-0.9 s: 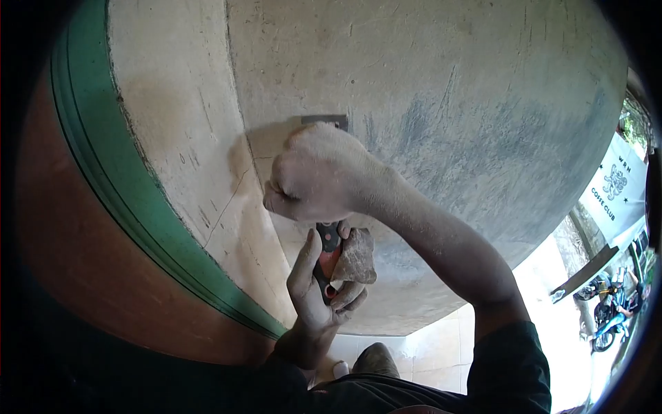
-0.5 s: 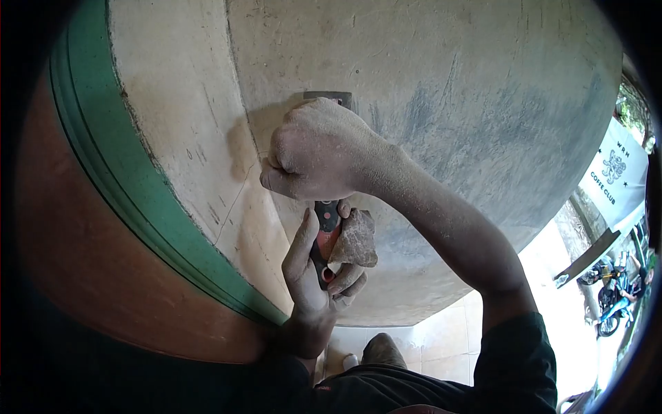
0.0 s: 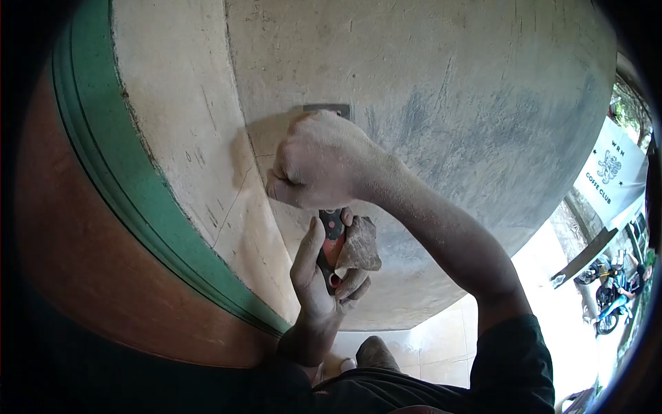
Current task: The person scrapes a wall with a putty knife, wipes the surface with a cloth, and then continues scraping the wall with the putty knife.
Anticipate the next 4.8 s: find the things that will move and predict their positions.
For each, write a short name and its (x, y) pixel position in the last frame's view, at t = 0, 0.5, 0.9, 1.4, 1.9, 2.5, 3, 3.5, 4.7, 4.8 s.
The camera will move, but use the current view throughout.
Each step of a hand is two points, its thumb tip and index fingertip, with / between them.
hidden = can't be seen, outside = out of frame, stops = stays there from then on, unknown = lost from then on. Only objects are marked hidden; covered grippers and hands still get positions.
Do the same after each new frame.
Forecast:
putty knife with red and black handle: (331, 217) (330, 227) (327, 212) (328, 218) (322, 233) (330, 239) (322, 219) (345, 251) (333, 212) (338, 218)
folded brown sandpaper piece: (360, 245) (359, 253) (356, 241) (356, 244) (348, 257) (354, 260) (350, 246) (366, 276) (354, 303) (354, 305)
left hand: (312, 217)/(351, 216) (311, 226)/(345, 225) (309, 214)/(344, 215) (309, 217)/(344, 219) (307, 239)/(339, 238) (316, 238)/(345, 239) (307, 225)/(340, 224) (330, 250)/(360, 251) (331, 308)/(343, 289) (334, 304)/(347, 284)
right hand: (283, 177)/(312, 180) (278, 183)/(318, 185) (270, 168)/(309, 174) (273, 172)/(310, 176) (273, 192)/(310, 198) (282, 200)/(315, 199) (270, 177)/(309, 182) (296, 205)/(329, 212) (309, 273)/(326, 268) (317, 277)/(333, 273)

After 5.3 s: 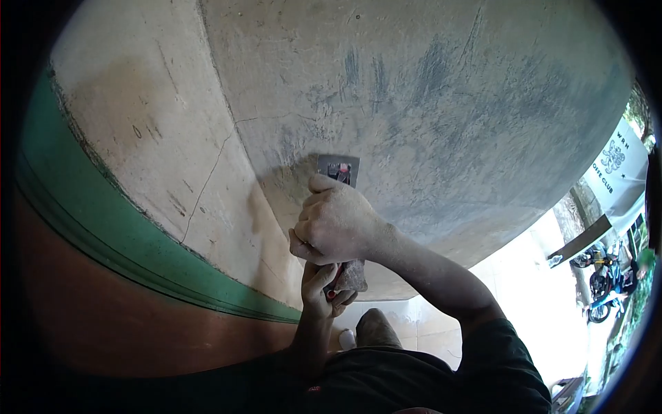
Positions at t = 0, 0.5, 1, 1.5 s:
putty knife with red and black handle: (338, 180) (337, 181) (338, 195) (344, 199)
left hand: (328, 262)/(345, 249) (326, 268)/(343, 257) (328, 279)/(342, 269) (337, 270)/(347, 260)
right hand: (300, 235)/(327, 237) (299, 234)/(328, 237) (303, 247)/(327, 251) (313, 248)/(334, 250)

